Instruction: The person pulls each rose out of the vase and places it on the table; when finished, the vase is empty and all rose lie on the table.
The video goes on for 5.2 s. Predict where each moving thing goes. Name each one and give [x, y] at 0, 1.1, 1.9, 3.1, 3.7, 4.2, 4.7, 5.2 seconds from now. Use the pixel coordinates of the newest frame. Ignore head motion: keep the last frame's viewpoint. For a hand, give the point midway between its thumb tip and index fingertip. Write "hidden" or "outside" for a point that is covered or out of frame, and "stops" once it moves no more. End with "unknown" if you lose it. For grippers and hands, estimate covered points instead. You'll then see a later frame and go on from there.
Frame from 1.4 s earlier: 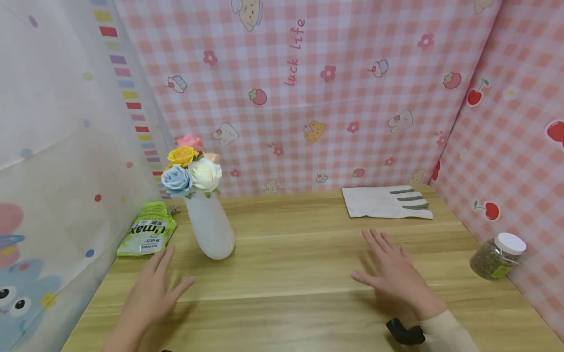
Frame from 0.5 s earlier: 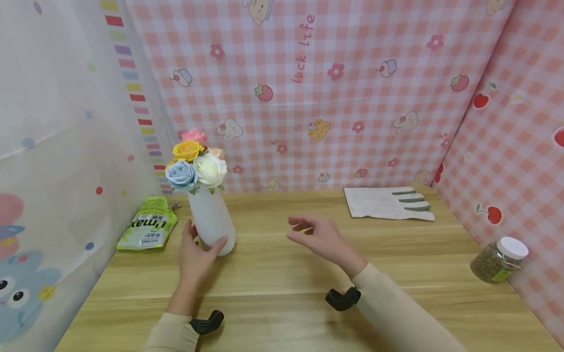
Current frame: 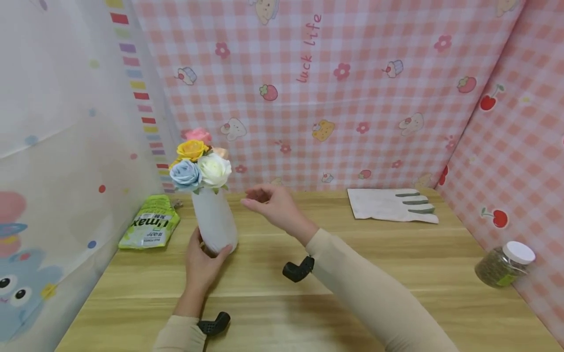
white rose: [214, 170] [214, 170] [211, 158] [238, 141] [255, 132] [274, 120] [312, 122] [355, 138]
right hand: [243, 198] [218, 185] [212, 175] [221, 166] [235, 152] [247, 142] [279, 130] [319, 142]

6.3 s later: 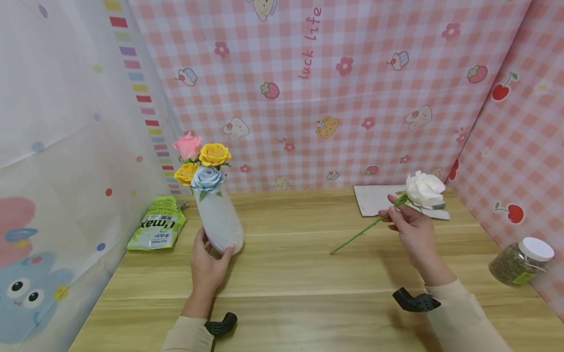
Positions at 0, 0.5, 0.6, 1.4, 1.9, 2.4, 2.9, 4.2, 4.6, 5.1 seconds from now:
white rose: [424, 190] [388, 185] [382, 191] [361, 223] [361, 222] [361, 222] [366, 222] [386, 222] stops
right hand: [378, 204] [387, 210] [382, 216] [369, 239] [375, 242] [366, 245] [367, 247] [386, 245] stops

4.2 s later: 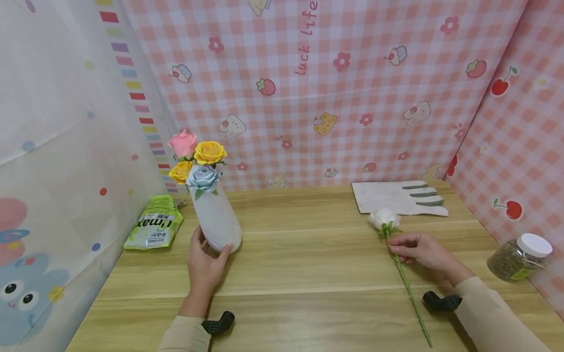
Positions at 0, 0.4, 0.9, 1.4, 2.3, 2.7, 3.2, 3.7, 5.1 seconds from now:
right hand: [384, 243] [385, 244] [386, 244] [385, 246] [388, 245] [391, 232] [317, 203] [241, 184] [204, 185]

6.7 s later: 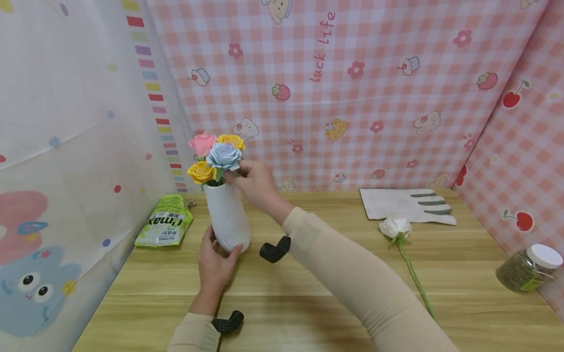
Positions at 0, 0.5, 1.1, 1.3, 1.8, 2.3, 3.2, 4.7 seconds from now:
light blue rose: [224, 157] [230, 150] [238, 144] [246, 142] [285, 129] [271, 132] [384, 142] [368, 227]
right hand: [225, 174] [226, 171] [232, 169] [237, 163] [262, 146] [253, 150] [352, 163] [367, 247]

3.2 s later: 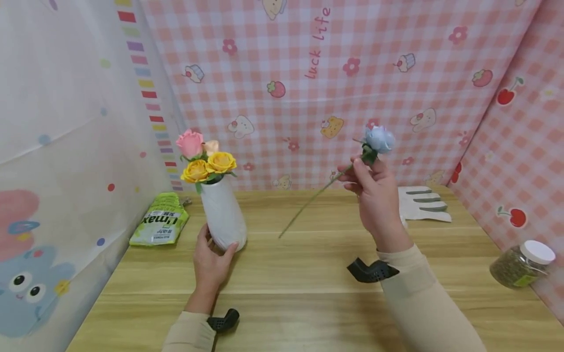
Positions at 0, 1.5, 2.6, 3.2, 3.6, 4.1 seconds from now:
light blue rose: [379, 140] [366, 224] [370, 227] stops
right hand: [347, 160] [363, 245] [364, 245] [365, 244] [367, 239] [310, 195]

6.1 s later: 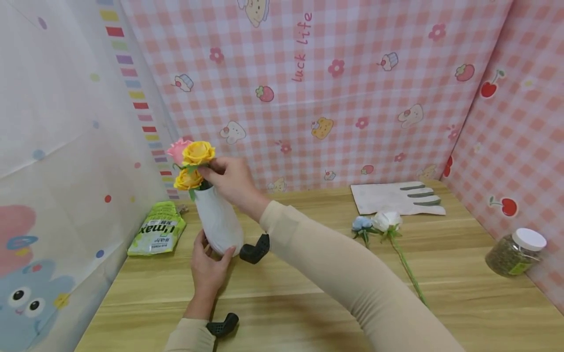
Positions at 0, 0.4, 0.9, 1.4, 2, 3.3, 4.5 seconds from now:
yellow rose: [198, 154] [205, 158] [213, 157] [221, 150] [232, 132] [382, 155] [338, 218]
right hand: [202, 168] [206, 176] [213, 177] [217, 167] [222, 153] [355, 170] [337, 233]

